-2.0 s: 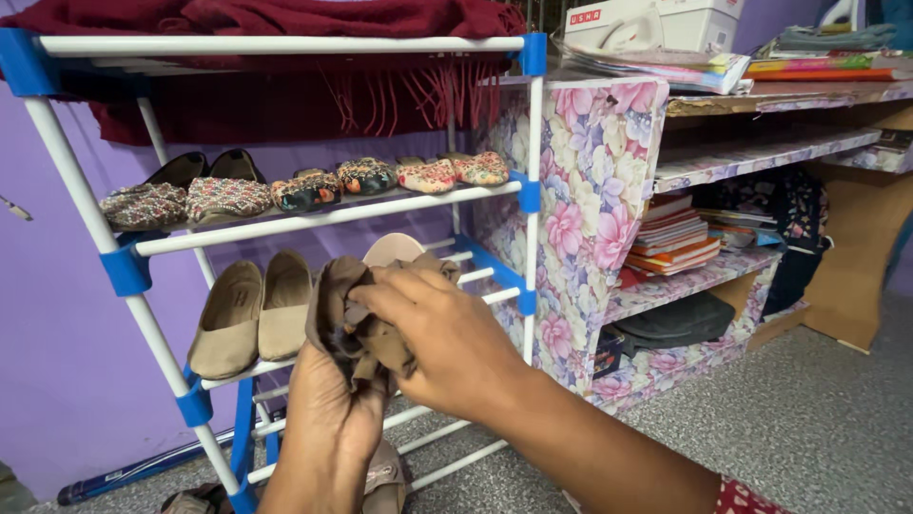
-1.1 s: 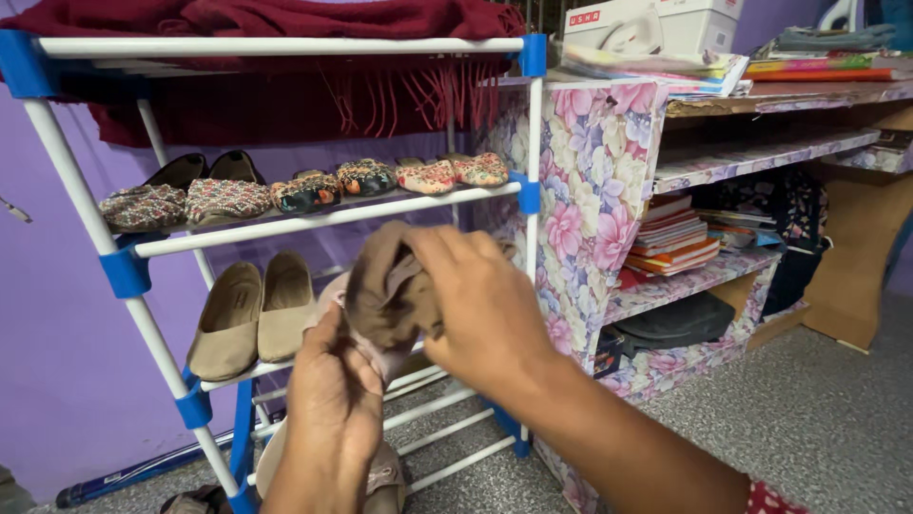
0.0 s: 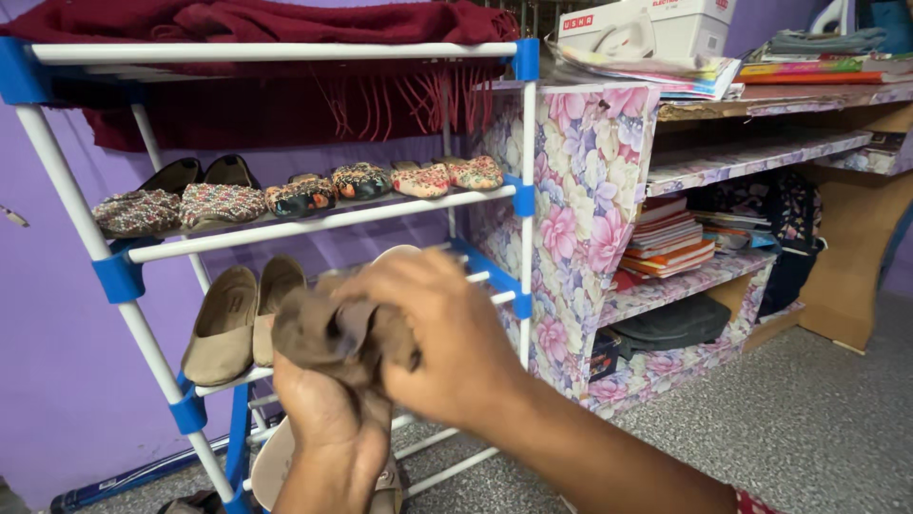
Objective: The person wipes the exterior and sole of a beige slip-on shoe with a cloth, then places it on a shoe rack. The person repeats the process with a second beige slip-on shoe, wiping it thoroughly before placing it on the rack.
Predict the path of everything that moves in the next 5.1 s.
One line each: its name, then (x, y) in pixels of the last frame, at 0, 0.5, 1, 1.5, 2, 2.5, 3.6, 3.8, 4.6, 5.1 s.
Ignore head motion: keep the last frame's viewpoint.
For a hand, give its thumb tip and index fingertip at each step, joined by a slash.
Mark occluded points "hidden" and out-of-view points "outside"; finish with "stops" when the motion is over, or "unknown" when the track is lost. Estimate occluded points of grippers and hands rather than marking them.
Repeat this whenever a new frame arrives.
pale pink slide sandal with bow: (340, 374) (354, 378) (352, 358) (353, 352) (335, 349) (333, 340) (371, 363) (378, 365) (386, 371) (342, 357)
brown cloth: (347, 328) (371, 333) (349, 361) (362, 328) (336, 367) (363, 303) (421, 317) (442, 299) (435, 302) (381, 340)
left hand: (290, 320)/(337, 293) (295, 318)/(358, 295) (247, 315)/(326, 307) (228, 320)/(357, 286) (176, 331)/(304, 302) (207, 320)/(332, 275) (213, 321)/(346, 279) (239, 306)/(376, 283) (216, 316)/(378, 283) (135, 330)/(313, 274)
right hand: (388, 347)/(351, 295) (386, 368)/(349, 316) (346, 404)/(320, 353) (376, 372)/(331, 297) (378, 419)/(333, 347) (398, 323)/(376, 264) (372, 317)/(405, 263) (404, 276)/(411, 266) (401, 286)/(410, 280) (332, 375)/(377, 289)

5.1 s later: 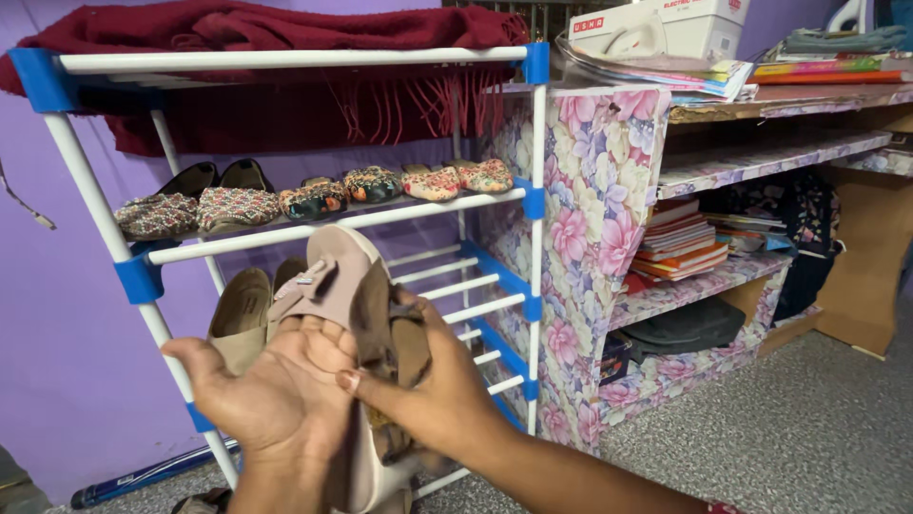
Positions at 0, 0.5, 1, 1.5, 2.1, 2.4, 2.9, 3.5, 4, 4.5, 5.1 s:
pale pink slide sandal with bow: (357, 364) (356, 361) (400, 372) (400, 367) (354, 364) (384, 371) (370, 360) (375, 359) (392, 364) (399, 347) (372, 356)
brown cloth: (395, 347) (382, 346) (440, 295) (433, 297) (385, 353) (432, 315) (406, 324) (423, 329) (455, 295) (467, 286) (403, 303)
left hand: (160, 338)/(329, 282) (157, 327)/(324, 269) (233, 295)/(399, 278) (216, 319)/(376, 271) (154, 324)/(310, 262) (212, 301)/(372, 264) (168, 320)/(333, 262) (311, 279)/(351, 264) (405, 308)/(401, 302) (402, 339)/(326, 295) (344, 322)/(388, 333)
right hand: (348, 382)/(390, 297) (372, 380)/(392, 296) (444, 304)/(434, 246) (417, 307)/(438, 250) (374, 373)/(390, 310) (417, 302)/(410, 283) (371, 352)/(392, 290) (384, 342)/(415, 278) (431, 311)/(430, 282) (443, 297)/(450, 276) (372, 326)/(378, 300)

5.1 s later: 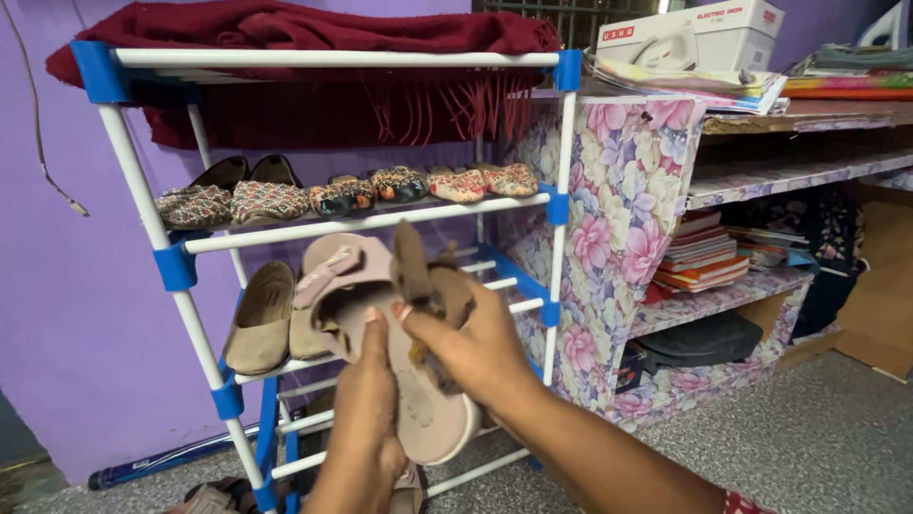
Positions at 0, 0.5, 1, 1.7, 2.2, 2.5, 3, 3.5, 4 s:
pale pink slide sandal with bow: (397, 347) (344, 341) (379, 336) (440, 344) (380, 326) (355, 320) (361, 321) (435, 340) (414, 336)
brown cloth: (432, 296) (392, 323) (415, 307) (479, 257) (434, 287) (418, 301) (421, 302) (473, 255) (452, 267)
left hand: (371, 312)/(411, 325) (323, 306)/(375, 300) (365, 303)/(413, 300) (427, 293)/(453, 324) (357, 281)/(406, 301) (327, 282)/(376, 302) (338, 282)/(384, 302) (422, 293)/(460, 322) (397, 288)/(440, 322)
right hand: (402, 317)/(407, 292) (391, 357)/(386, 310) (407, 332)/(400, 293) (455, 266)/(450, 243) (409, 312)/(398, 286) (404, 333)/(381, 308) (409, 327)/(392, 311) (450, 271)/(445, 248) (425, 287)/(420, 264)

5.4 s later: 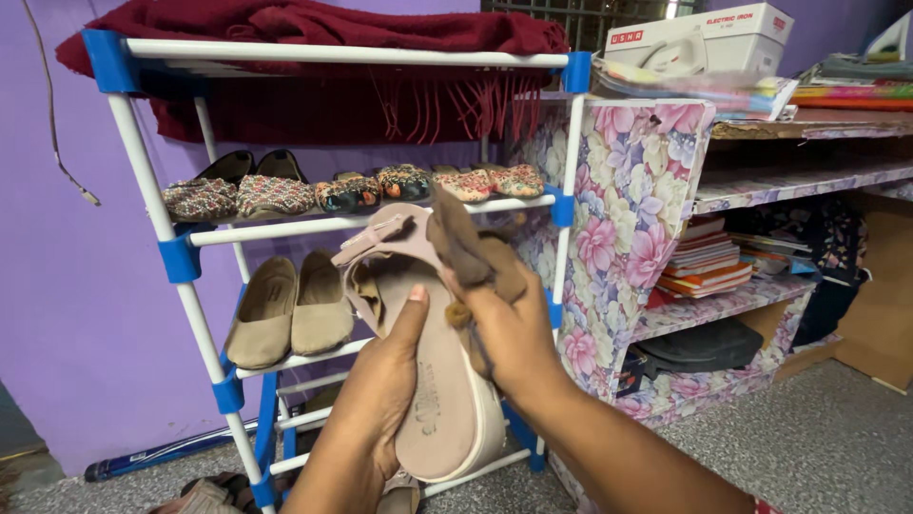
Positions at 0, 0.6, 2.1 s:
pale pink slide sandal with bow: (428, 337) (394, 328) (313, 337)
brown cloth: (478, 260) (446, 283) (376, 338)
left hand: (417, 288)/(460, 323) (377, 280)/(423, 305) (343, 274)/(378, 269)
right hand: (449, 271)/(445, 258) (424, 312)/(413, 294) (368, 399)/(408, 279)

